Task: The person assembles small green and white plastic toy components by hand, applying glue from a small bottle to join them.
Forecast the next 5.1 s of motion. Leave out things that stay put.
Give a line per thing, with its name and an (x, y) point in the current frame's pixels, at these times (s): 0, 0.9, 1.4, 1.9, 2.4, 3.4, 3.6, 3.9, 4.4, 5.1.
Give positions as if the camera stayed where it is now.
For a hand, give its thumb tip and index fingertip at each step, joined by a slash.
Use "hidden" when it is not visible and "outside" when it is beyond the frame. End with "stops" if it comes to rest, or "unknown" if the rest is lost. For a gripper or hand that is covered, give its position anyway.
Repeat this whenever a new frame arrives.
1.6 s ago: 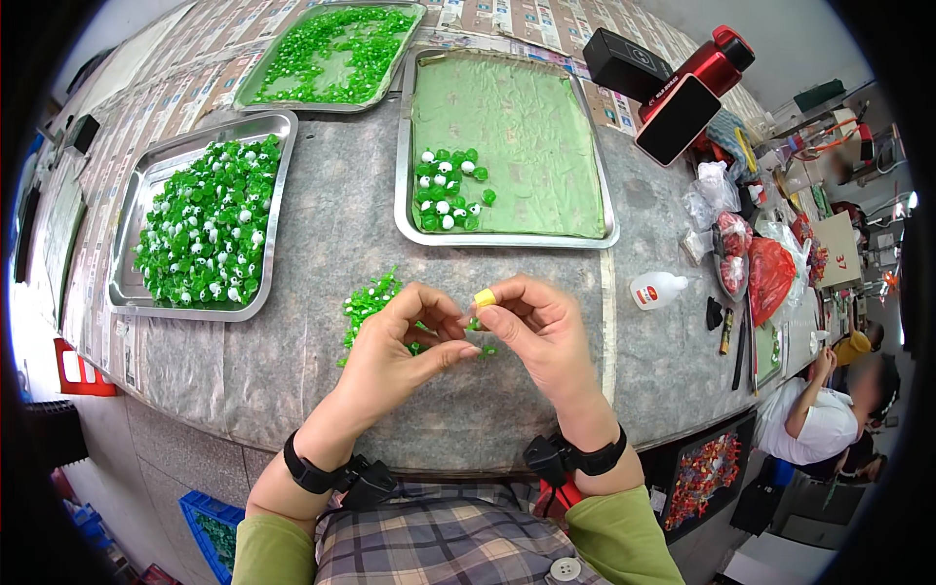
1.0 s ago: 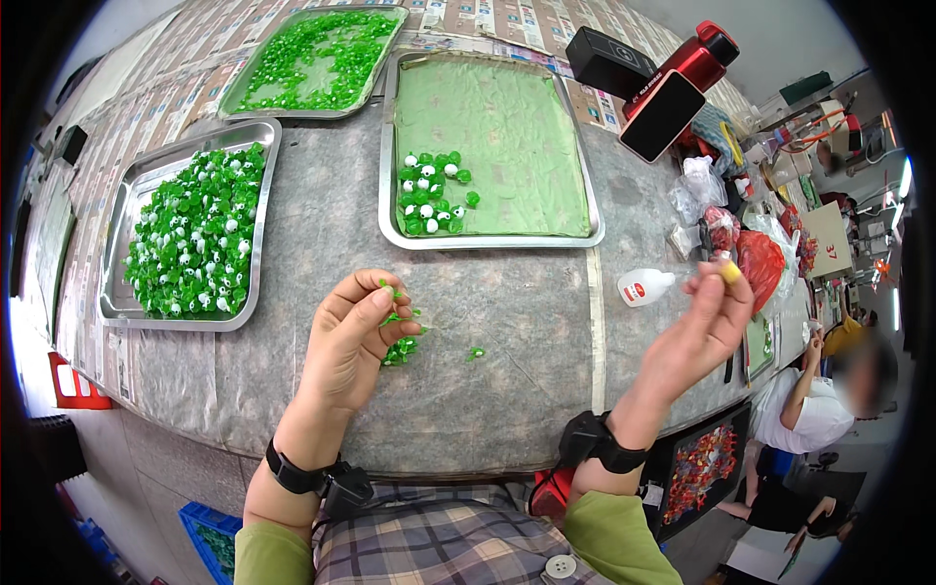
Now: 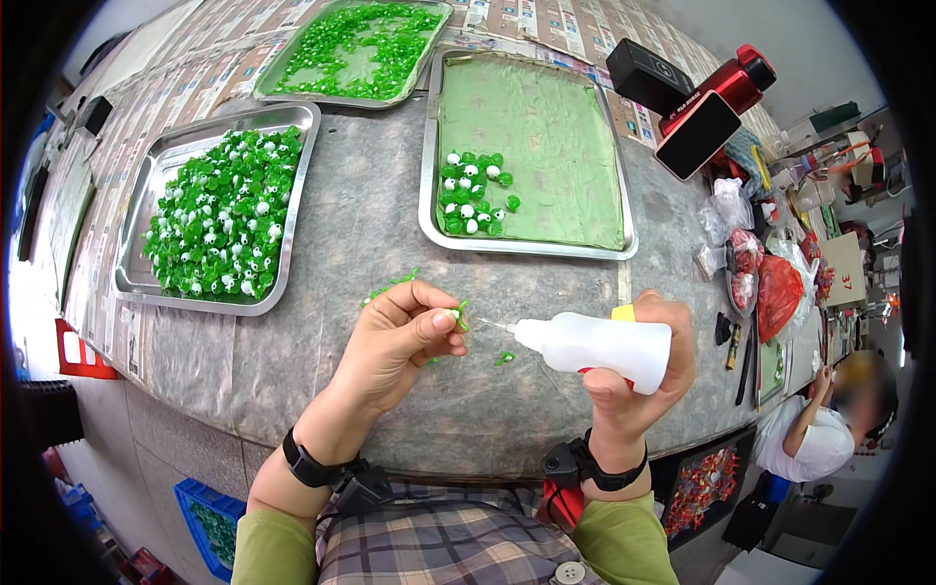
white plastic glue bottle: (600, 348) (596, 337) (584, 344) (676, 284) (676, 298) stops
small green plastic toy part: (459, 317) (459, 314) (454, 309) (449, 304) (445, 302) (467, 309) (465, 313) (472, 326) (476, 327) hidden
small green plastic toy part: (505, 357) (505, 357) (505, 357) (505, 357) (505, 357) (505, 357) (505, 357) (505, 357) (505, 357) (504, 331)
green and white toy bead: (512, 203) (512, 203) (512, 203) (512, 203) (512, 203) (484, 312) (480, 313) (484, 323) (487, 323) hidden
right hand: (559, 387)/(626, 320) (560, 368)/(624, 317) (550, 367)/(606, 319) (671, 287)/(685, 264) (559, 213)/(573, 210) (494, 326)/(492, 291) (491, 327)/(490, 296) (493, 335)/(487, 304) (498, 329)/(484, 303) (514, 343)/(522, 327)

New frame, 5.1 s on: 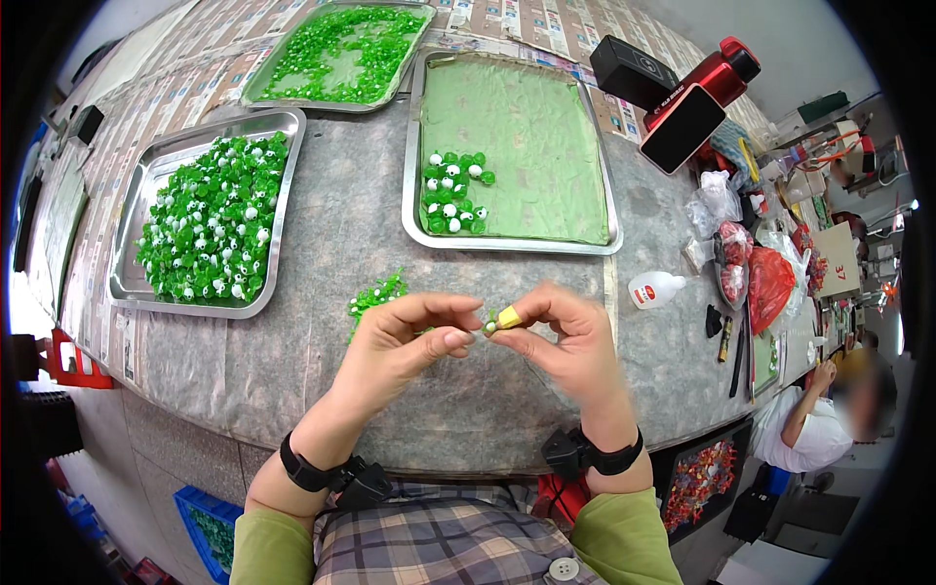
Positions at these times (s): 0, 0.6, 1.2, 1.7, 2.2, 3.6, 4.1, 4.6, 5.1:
white plastic glue bottle: (654, 290) (658, 291) (624, 323) (576, 342) (579, 333) (656, 287) stops
small green plastic toy part: (490, 326) (423, 280) (443, 311) (445, 314) (446, 309) (437, 298) (435, 295) (447, 306) (443, 303)
green and white toy bead: (481, 212) (481, 212) (481, 212) (481, 212) (481, 212) (481, 212) (485, 203) (472, 299) (473, 306)
left hand: (453, 323)/(467, 306) (407, 279)/(426, 264) (427, 308)/(435, 306) (432, 308)/(435, 307) (429, 305)/(435, 312) (421, 295)/(426, 286) (416, 292)/(421, 283) (433, 305)/(439, 296) (427, 303)/(431, 294)
right hand: (500, 338)/(507, 322) (665, 292)/(683, 272) (607, 365)/(643, 297) (534, 374)/(603, 313) (542, 364)/(604, 308) (663, 284)/(685, 266) (498, 210)/(491, 192) (484, 311)/(476, 275) (485, 317)/(478, 286)

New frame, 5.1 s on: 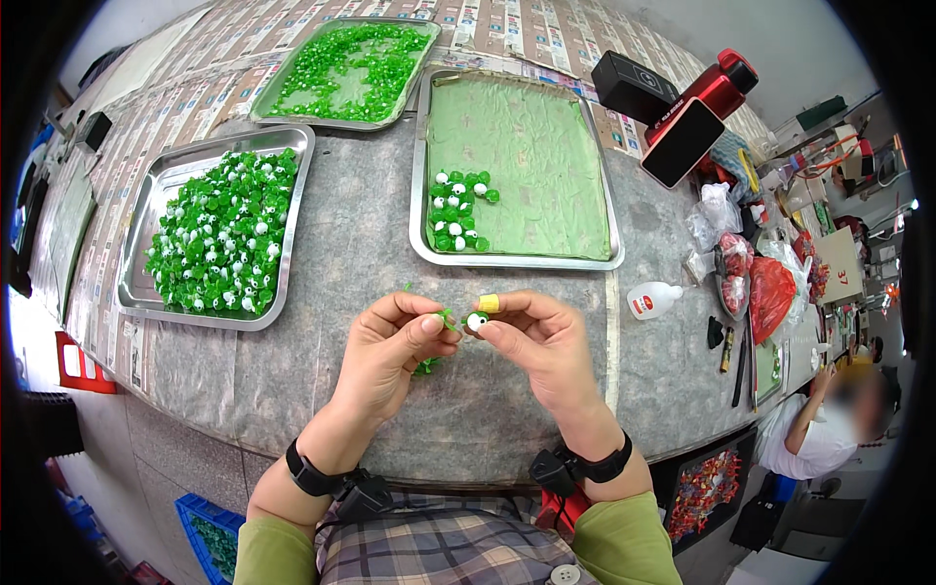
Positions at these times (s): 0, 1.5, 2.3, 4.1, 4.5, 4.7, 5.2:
white plastic glue bottle: (652, 300) (652, 300) (652, 300) (580, 349) (562, 347) (567, 345) (582, 345)
bunch of small green toy parts: hidden (419, 341) (456, 339) stops
small green plastic toy part: hidden hidden (486, 315) (442, 328) stops
left hand: (431, 319)/(435, 310) (286, 269)/(270, 240) (411, 302)/(416, 288) (428, 327)/(433, 321) unknown
right hand: (487, 332)/(480, 302) (427, 367)/(422, 347) (503, 320)/(508, 304) (557, 386)/(609, 322) (533, 376)/(584, 325) (532, 374)/(588, 324) (560, 375)/(604, 323)

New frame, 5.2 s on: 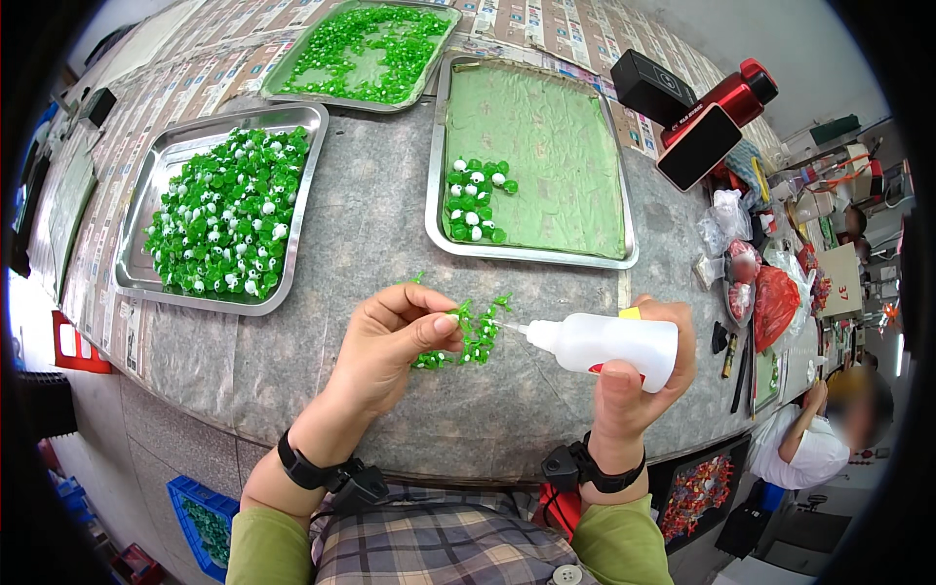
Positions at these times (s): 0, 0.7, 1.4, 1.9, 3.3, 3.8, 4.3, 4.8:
white plastic glue bottle: (610, 347) (687, 294) (675, 307) stops
green and white toy bead: (499, 235) (499, 235) (499, 235) (504, 275) (485, 326) (351, 239) hidden hidden
small green plastic toy part: (458, 316) (448, 309) (442, 304) (459, 312) (471, 329) (343, 244) hidden hidden
small green plastic toy part: hidden hidden hidden hidden hidden (505, 303) (496, 307) (442, 302)
left hand: (446, 318)/(448, 310) (440, 314)/(441, 299) (428, 306)/(430, 295) (442, 312)/(446, 302) (465, 336)/(462, 323) (336, 254)/(349, 244) (452, 317)/(458, 286) (427, 300)/(432, 291)
right hand: (587, 377)/(630, 325) (688, 305)/(697, 280) (568, 248)/(578, 235) (514, 271)/(508, 260) (497, 326)/(482, 305) (534, 291)/(531, 279) (500, 318)/(506, 312) (707, 306)/(718, 297)

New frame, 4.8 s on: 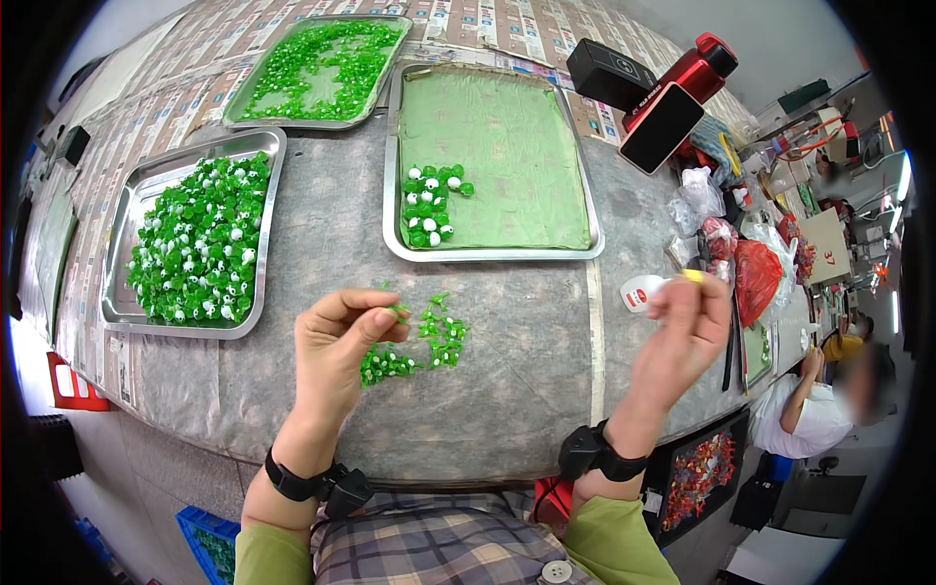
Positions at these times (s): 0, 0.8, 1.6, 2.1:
white plastic glue bottle: (641, 292) (601, 302) (529, 339) (549, 332)
left hand: (385, 310)/(390, 300) (394, 319)/(402, 314) stops
right hand: (671, 288)/(682, 277) (587, 337)/(623, 280) (488, 372)/(549, 317) (512, 361)/(570, 309)

